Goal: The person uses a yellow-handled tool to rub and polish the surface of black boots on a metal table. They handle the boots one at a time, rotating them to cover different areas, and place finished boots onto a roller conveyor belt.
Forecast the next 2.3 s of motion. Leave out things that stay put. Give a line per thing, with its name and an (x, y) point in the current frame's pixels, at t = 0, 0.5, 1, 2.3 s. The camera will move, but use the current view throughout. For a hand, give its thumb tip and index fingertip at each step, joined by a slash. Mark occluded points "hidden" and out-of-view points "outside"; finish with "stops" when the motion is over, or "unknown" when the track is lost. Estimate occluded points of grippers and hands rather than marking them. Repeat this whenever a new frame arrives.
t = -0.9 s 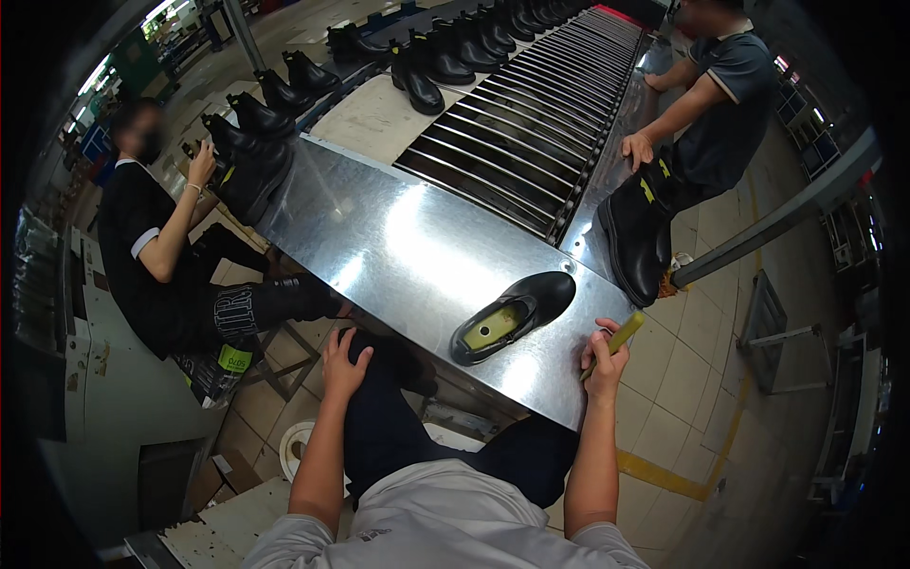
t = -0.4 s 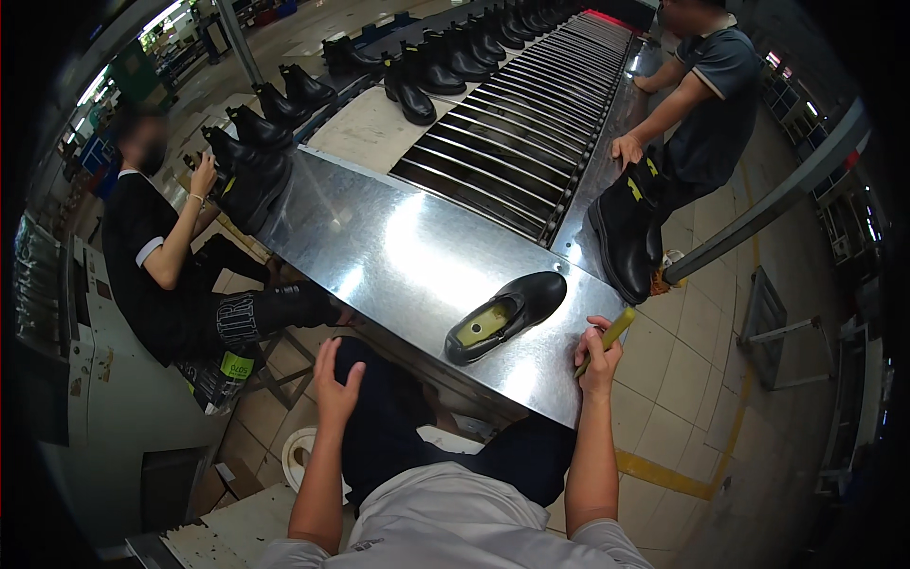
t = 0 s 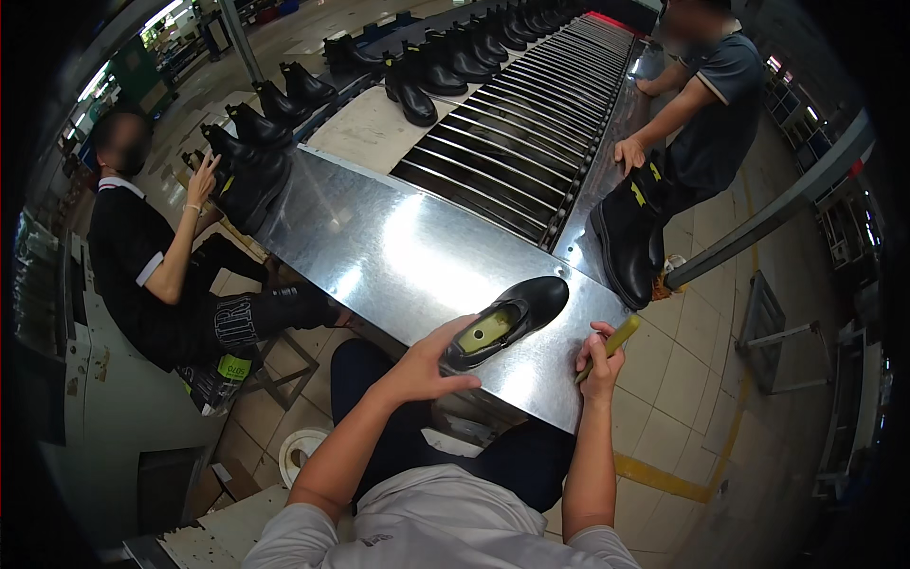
yellow-handled tool: (611, 344) (611, 342) (607, 343) (582, 331)
left hand: (477, 381)/(473, 318) (503, 353)/(495, 306) (488, 372)/(479, 314) (488, 454)/(473, 459)
right hand: (593, 337)/(594, 323) (597, 332)/(602, 317) (594, 332)/(598, 318) (564, 336)/(571, 329)

